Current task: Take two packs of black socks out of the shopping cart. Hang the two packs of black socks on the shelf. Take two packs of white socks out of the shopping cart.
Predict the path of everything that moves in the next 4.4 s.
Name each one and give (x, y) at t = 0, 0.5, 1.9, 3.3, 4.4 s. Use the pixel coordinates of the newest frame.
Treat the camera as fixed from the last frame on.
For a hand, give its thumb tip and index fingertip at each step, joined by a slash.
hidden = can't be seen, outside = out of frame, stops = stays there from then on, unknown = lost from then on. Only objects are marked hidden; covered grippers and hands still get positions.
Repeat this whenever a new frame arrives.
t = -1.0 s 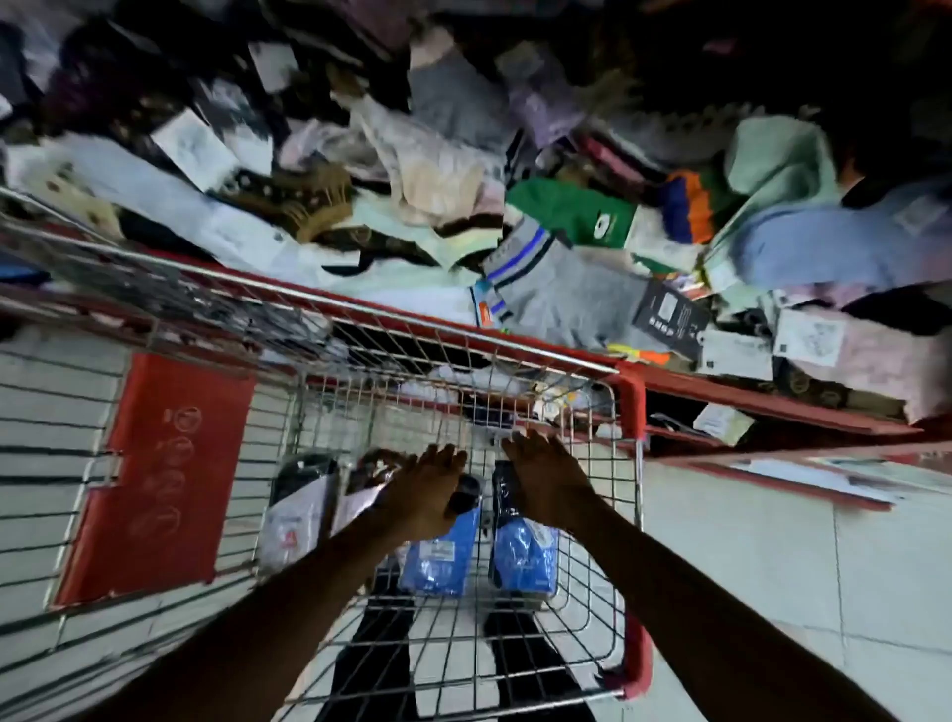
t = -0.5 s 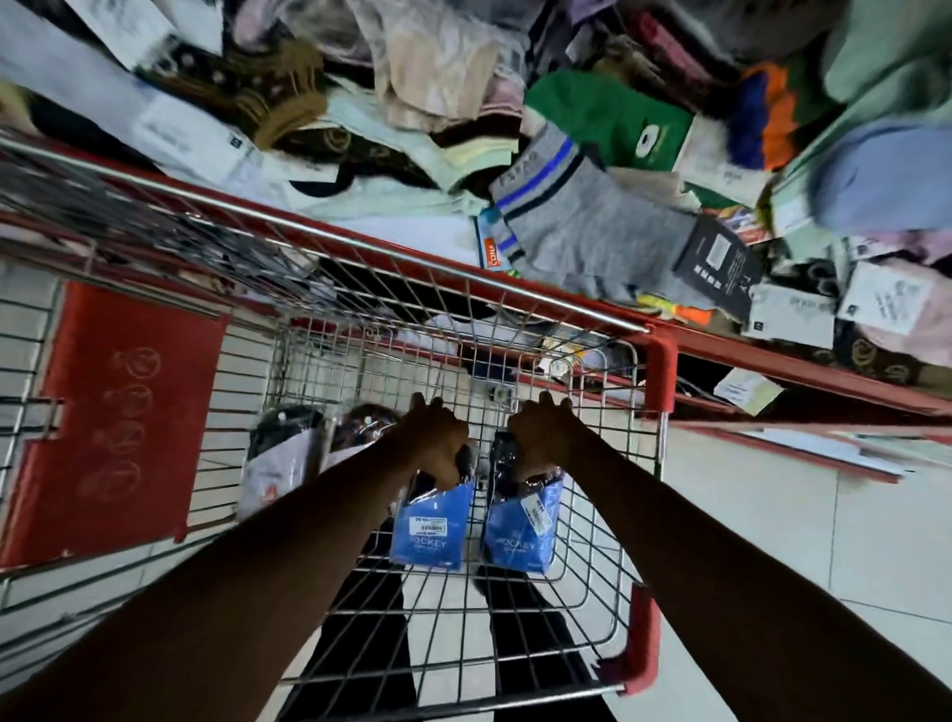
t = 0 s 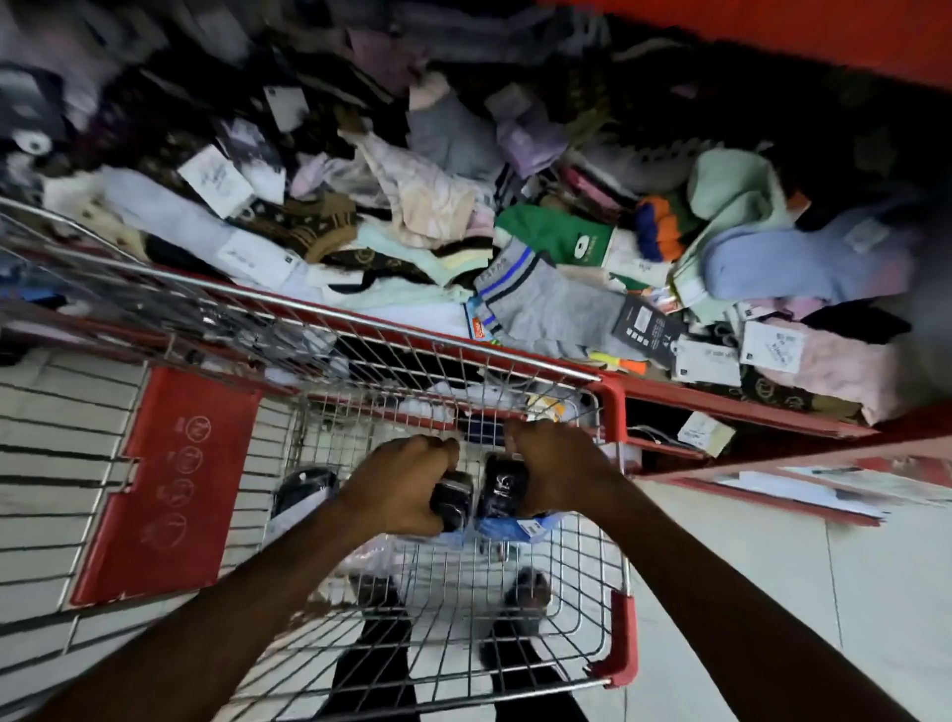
blue and black Jockey sock pack: (449, 509) (410, 233) outside hidden outside
blue and black Jockey sock pack: (510, 499) (789, 168) outside hidden hidden
white and black Reebok sock pack: (302, 503) (302, 503) (302, 503) (302, 503) (286, 479)
white and black Reebok sock pack: (367, 554) (367, 554) (367, 554) (367, 554) (365, 455)
left hand: (449, 523)/(454, 474) (437, 236)/(482, 77) outside (309, 508)/(325, 438) (290, 503)/(288, 457)
right hand: (513, 506)/(512, 446) (683, 209)/outside outside (353, 491)/(372, 442) (347, 472)/(363, 415)

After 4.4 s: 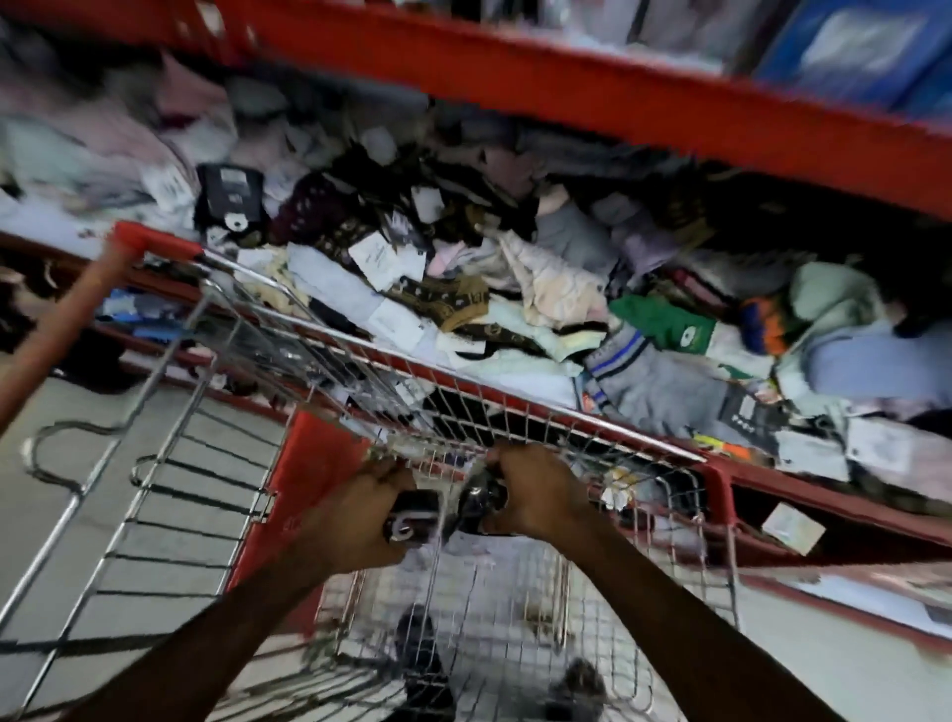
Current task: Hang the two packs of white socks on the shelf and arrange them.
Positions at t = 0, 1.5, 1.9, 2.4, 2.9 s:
white and black Reebok sock pack: (412, 529) outside outside outside outside
white and black Reebok sock pack: (479, 514) outside outside outside outside
left hand: (413, 552)/(411, 508) outside outside outside outside
right hand: (476, 527)/(487, 475) outside outside outside outside

